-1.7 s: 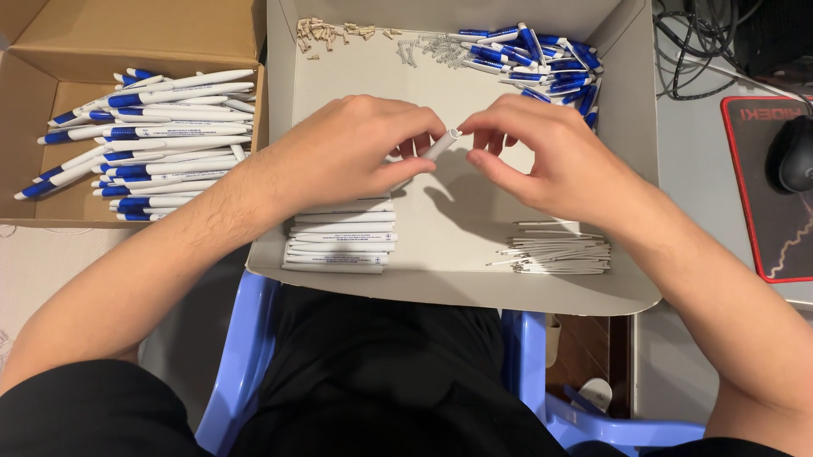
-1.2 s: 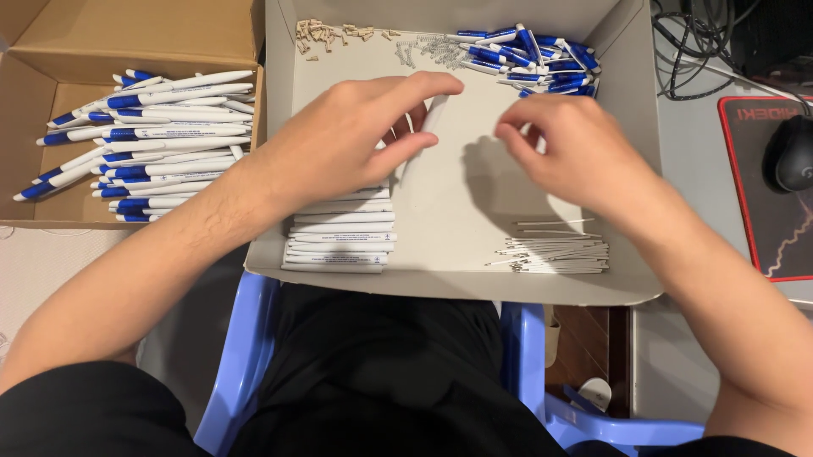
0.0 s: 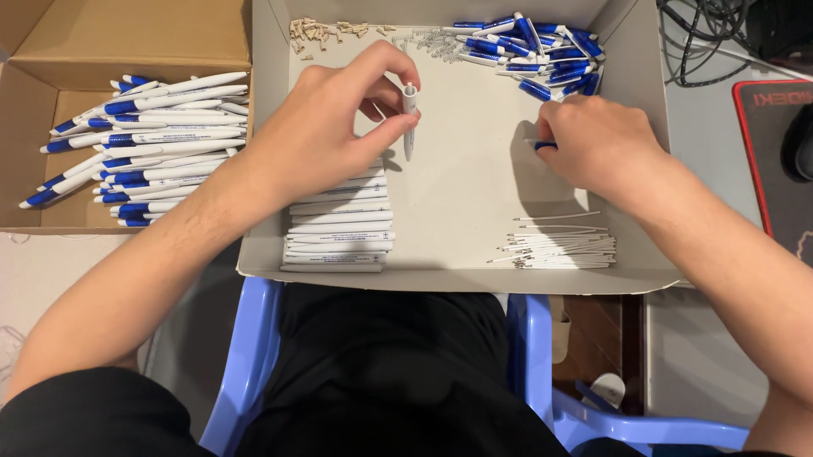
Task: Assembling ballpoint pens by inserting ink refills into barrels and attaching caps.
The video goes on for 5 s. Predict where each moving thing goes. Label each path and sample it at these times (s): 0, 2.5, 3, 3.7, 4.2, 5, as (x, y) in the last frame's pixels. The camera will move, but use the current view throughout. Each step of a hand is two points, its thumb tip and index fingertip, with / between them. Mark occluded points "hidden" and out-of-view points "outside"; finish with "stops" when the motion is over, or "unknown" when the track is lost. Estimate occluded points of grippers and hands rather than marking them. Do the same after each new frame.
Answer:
white pen barrel: (409, 121) (491, 113) (484, 111) (478, 118) (478, 118) (484, 111)
blue pen cap with white clip: (546, 146) (488, 152) (481, 153) stops
left hand: (409, 120)/(406, 92) (415, 71)/(423, 61) (458, 140)/(464, 153) (463, 146)/(473, 152) (473, 159)/(470, 164) (464, 152)/(479, 157)
right hand: (548, 149)/(553, 145) (486, 157)/(493, 146) (480, 165)/(485, 145) (477, 171)/(470, 148) (478, 171)/(483, 153) (479, 165)/(479, 141)

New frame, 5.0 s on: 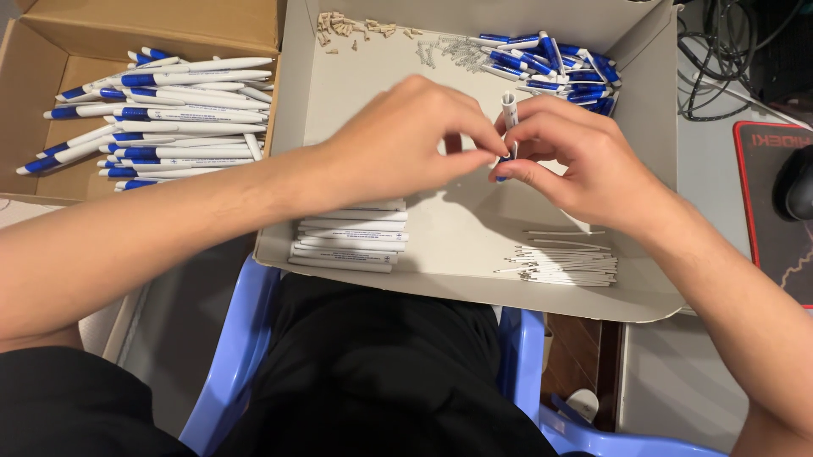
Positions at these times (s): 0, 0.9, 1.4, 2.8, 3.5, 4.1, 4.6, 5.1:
white pen barrel: (511, 119) (445, 114) (433, 133) (479, 93) (478, 81) (461, 114) (461, 120) (448, 120)
blue pen cap with white clip: (502, 165) (530, 151) (525, 122) (533, 121) (523, 121) stops
left hand: (491, 156)/(503, 163) (466, 115)/(492, 99) (452, 148)/(459, 127) (484, 101)/(490, 104) (524, 100)/(509, 109) (492, 122)/(518, 116) (471, 130)/(510, 124) (497, 137)/(518, 129)
right hand: (500, 172)/(501, 148) (514, 164)/(521, 151) (526, 129)/(509, 113) (535, 133)/(541, 124) (518, 132)/(522, 121) (515, 132)/(522, 122) (512, 133)/(525, 127) (519, 131)/(521, 123)

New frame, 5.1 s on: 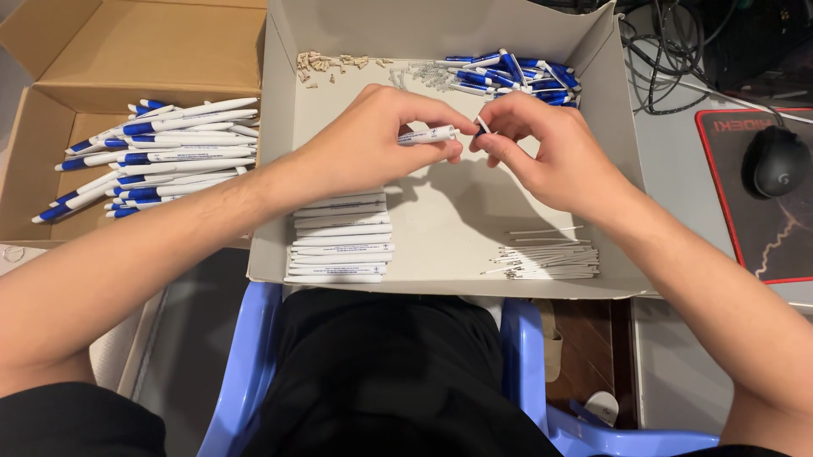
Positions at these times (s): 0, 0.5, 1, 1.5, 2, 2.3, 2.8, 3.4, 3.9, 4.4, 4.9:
white pen barrel: (414, 137) (395, 152) (396, 174) (399, 180) (399, 179) (401, 184) (406, 189) (402, 184) (406, 185) (401, 179) (397, 171)
blue pen cap with white clip: (483, 131) (478, 150) (462, 169) (461, 177) (461, 174) (461, 177) (461, 190) (456, 177) (458, 181) (456, 175) (455, 163)
left hand: (458, 148)/(478, 139) (408, 159)/(418, 149) (423, 177)/(431, 170) (424, 186)/(435, 174) (428, 182)/(434, 180) (427, 185)/(437, 185) (432, 197)/(441, 191) (431, 185)/(438, 186) (434, 184)/(436, 187) (428, 188)/(440, 170) (430, 172)/(438, 171)
right hand: (481, 141)/(483, 133) (472, 158)/(472, 152) (462, 175)/(449, 165) (459, 184)/(443, 151) (455, 196)/(453, 168) (462, 184)/(458, 179) (459, 177)/(470, 214) (465, 177)/(459, 182) (459, 174)/(456, 188) (464, 169)/(471, 194) (465, 170)/(456, 172)

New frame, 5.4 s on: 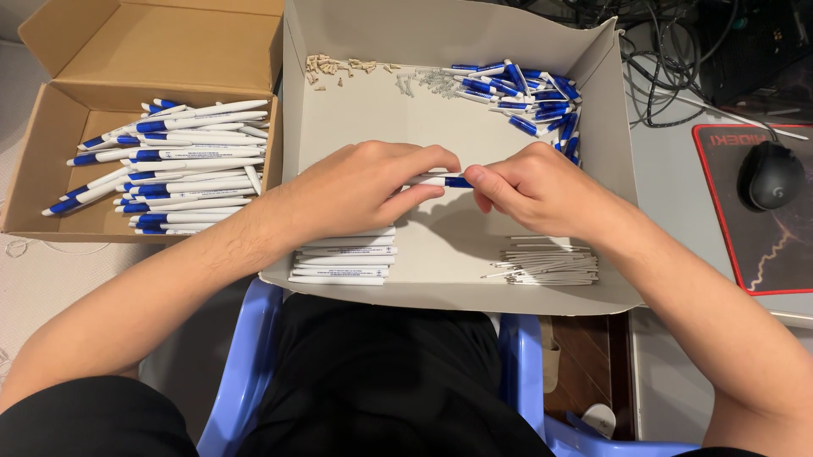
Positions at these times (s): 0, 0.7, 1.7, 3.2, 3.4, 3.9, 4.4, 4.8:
white pen barrel: (409, 183) (409, 187) (409, 188) (410, 189) (412, 188) (414, 190) (248, 122) (131, 75)
blue pen cap with white clip: (462, 182) (461, 185) (460, 185) (463, 190) (462, 187) (460, 185) (365, 25) (35, 26)
left hand: (437, 187)/(448, 176) (436, 194)/(434, 194) (438, 201)/(441, 184) (435, 193)/(419, 205) (436, 201)/(445, 176) (440, 195)/(437, 197) (352, 53)/(344, 70) (63, 38)/(44, 1)
right hand: (472, 169)/(490, 215) (470, 173)/(484, 210) (468, 184)/(476, 204) (464, 192)/(467, 197) (469, 185)/(481, 205) (464, 183)/(473, 200) (485, 190)/(528, 212) (532, 233)/(531, 239)

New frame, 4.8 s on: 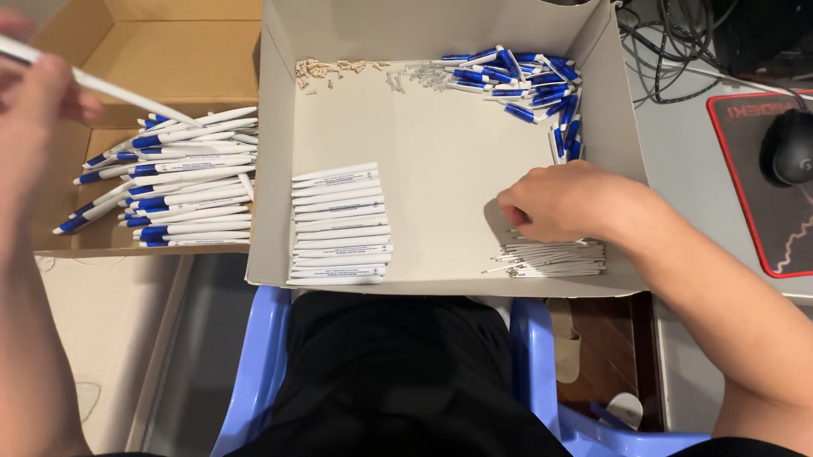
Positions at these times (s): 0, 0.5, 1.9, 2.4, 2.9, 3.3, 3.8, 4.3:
white pen barrel: (114, 91) (204, 134) hidden hidden (188, 141) stops
blue pen cap with white clip: (13, 52) (137, 151) (130, 157) stops
thin white ink refill: hidden hidden (502, 182) (503, 166) (498, 151) (490, 156) (494, 154) (494, 163)
small metal spring: hidden hidden hidden (400, 71) (420, 111) (443, 156) (448, 154) (455, 163)
left hand: (50, 60)/(30, 26) (133, 140)/(139, 147) (396, 83)/(389, 85) (389, 64)/(396, 71) (430, 150)/(421, 148) (437, 162)/(429, 165) (436, 154)/(433, 160) (455, 167)/(448, 158)
right hand: (532, 223)/(532, 229) (529, 217)/(531, 223) (487, 186)/(484, 186) (492, 170)/(487, 166) (475, 155)/(472, 149) (475, 163)/(468, 157) (480, 155)/(467, 153) (474, 166)/(463, 158)

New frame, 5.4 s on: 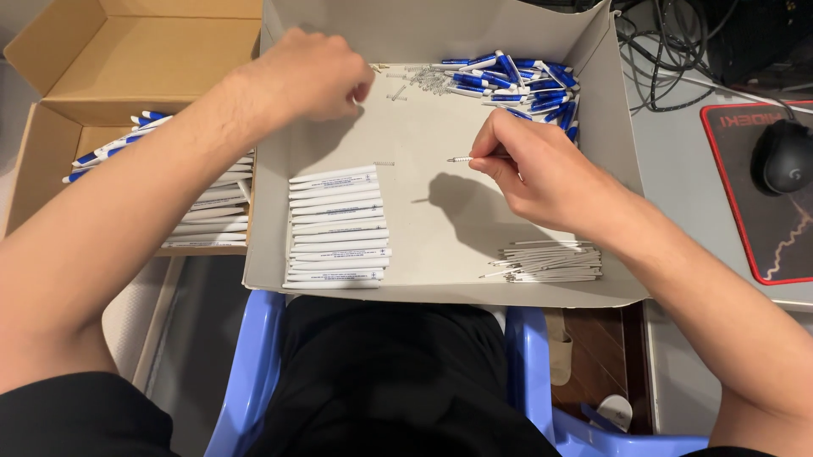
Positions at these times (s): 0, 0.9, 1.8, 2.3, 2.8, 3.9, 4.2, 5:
thin white ink refill: (495, 157) (493, 158) (452, 162) hidden hidden hidden hidden hidden
white pen barrel: (333, 173) (345, 154) (411, 170) (425, 168) (416, 145) (416, 180) (429, 173) (461, 151)
blue pen cap with white clip: hidden hidden hidden hidden hidden (475, 173) (464, 176) (459, 177)
left hand: (351, 107)/(352, 102) (340, 152)/(339, 153) (411, 177)/(417, 173) (423, 173)/(422, 169) (410, 152)/(439, 119) (410, 187)/(420, 166) (431, 177)/(419, 154) (329, 76)/(334, 64)
right hand: (482, 162)/(489, 164) (471, 163)/(470, 165) (468, 168)/(448, 162) (472, 139)/(456, 103) (548, 160)/(557, 147) (477, 176)/(472, 160) (463, 192)/(457, 178) (456, 193)/(471, 189)

